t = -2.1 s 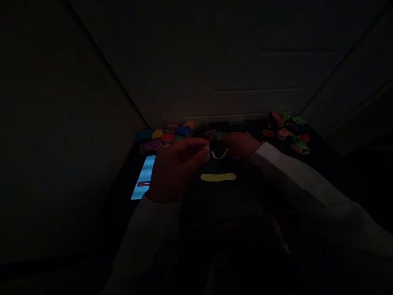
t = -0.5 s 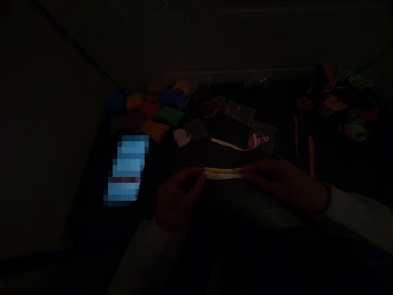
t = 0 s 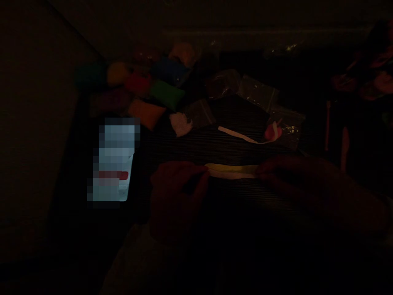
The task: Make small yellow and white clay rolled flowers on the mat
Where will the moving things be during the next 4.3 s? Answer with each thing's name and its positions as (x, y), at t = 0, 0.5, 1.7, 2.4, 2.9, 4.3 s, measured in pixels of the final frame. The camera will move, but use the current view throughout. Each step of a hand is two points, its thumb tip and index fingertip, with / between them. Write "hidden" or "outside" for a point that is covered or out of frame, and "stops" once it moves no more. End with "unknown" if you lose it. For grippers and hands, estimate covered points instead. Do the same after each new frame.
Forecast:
white clay strip: (232, 175) (231, 176) (231, 178) (235, 177) (237, 176) (247, 177)
left hand: (206, 177)/(204, 170) (204, 175)/(203, 170) (203, 175)/(201, 169) (225, 193)/(232, 177) (225, 194)/(232, 176) (233, 195)/(242, 177)
right hand: (265, 177)/(256, 176) (264, 179)/(255, 176) (264, 182)/(255, 181) (264, 180)/(254, 179) (272, 178)/(260, 175) (275, 177)/(263, 175)

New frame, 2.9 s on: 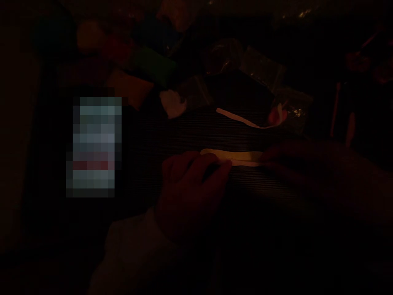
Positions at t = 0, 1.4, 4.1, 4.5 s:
white clay strip: (236, 163) (246, 164) (261, 163) (262, 163)
flat yellow clay strip: (233, 156) (233, 156) (250, 157) (251, 156)
left hand: (222, 182)/(231, 163) (231, 184)/(241, 164) (255, 176)/(265, 161) (256, 177)/(265, 161)

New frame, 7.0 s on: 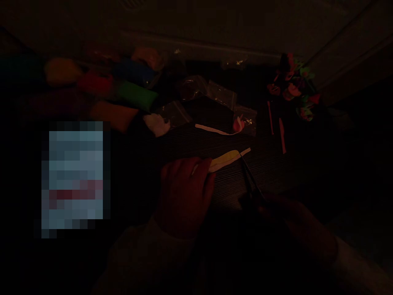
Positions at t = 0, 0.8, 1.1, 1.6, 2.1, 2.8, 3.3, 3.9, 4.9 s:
white clay strip: (221, 166) (236, 159) (219, 165) stops
white clay strip: (219, 132) (219, 132) (219, 132) (219, 132) (219, 132) (217, 131) (220, 132) (217, 143) (211, 154)
flat yellow clay strip: (220, 160) (229, 155) (218, 160) stops
dark-handled scissors: (255, 190) (282, 177) (288, 180) (280, 167) (274, 156) hidden hidden hidden hidden
small white clay scrap: hidden (259, 150) (257, 153) hidden hidden (164, 149) stops
left hand: (213, 175)/(212, 161) (233, 171)/(233, 159) (255, 159)/(256, 146) (268, 153)/(263, 158) (162, 150)/(160, 146) (160, 151)/(160, 143) (176, 149)/(174, 133) (202, 154)/(202, 145) (190, 163)/(190, 160)
right hand: (259, 210)/(251, 199) (301, 202)/(288, 189) (311, 201)/(295, 188) unknown

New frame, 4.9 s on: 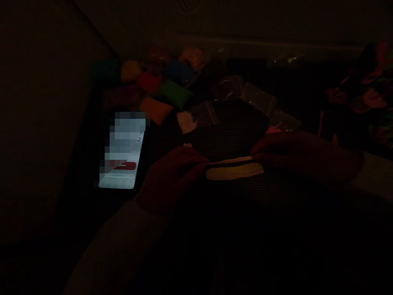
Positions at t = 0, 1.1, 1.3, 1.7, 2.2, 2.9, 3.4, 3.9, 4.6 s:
left hand: (205, 166)/(208, 162) (206, 170)/(205, 161) (207, 170)/(205, 162) (207, 170)/(205, 161) (205, 170)/(205, 162) (205, 167)/(206, 158) (202, 169)/(204, 163) (215, 171)/(218, 164) (222, 182)/(226, 169)

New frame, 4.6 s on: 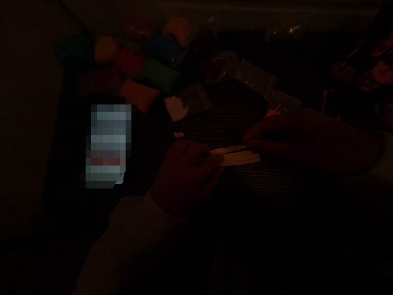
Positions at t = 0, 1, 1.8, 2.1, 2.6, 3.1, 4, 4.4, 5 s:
left hand: (218, 172)/(222, 158) (212, 172)/(217, 160) (209, 168)/(213, 158) (208, 168)/(215, 157) (208, 168)/(215, 156) (208, 166)/(213, 158) (207, 167)/(212, 158) (210, 168)/(213, 154) (210, 167)/(214, 152)
right hand: (251, 146)/(242, 144) (245, 147)/(237, 147) (245, 145)/(235, 145) (242, 146)/(235, 146) (241, 150)/(234, 149) (237, 151)/(230, 149) (238, 152)/(231, 151) (241, 155)/(235, 153) (245, 156)/(238, 155)

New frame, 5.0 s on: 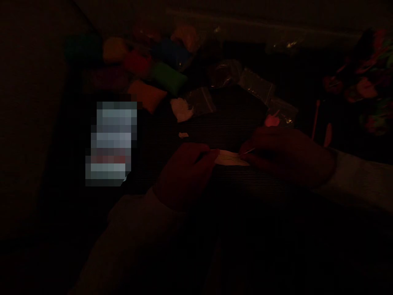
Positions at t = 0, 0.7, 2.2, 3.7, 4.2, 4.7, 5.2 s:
white clay strip: (230, 152) (230, 153) (234, 152) (237, 154) (241, 153) (250, 155) (258, 153)
left hand: (213, 167)/(217, 152) (213, 167)/(217, 152) (213, 167)/(218, 153) (211, 167)/(217, 154) (222, 171)/(231, 155) (240, 172)/(248, 158) (246, 170)/(255, 152)
right hand: (248, 157)/(240, 156) (250, 157)/(241, 156) (267, 156)/(253, 147) (270, 160)/(256, 151) (272, 158)/(257, 155) (273, 157)/(260, 155) (289, 164)/(278, 150)

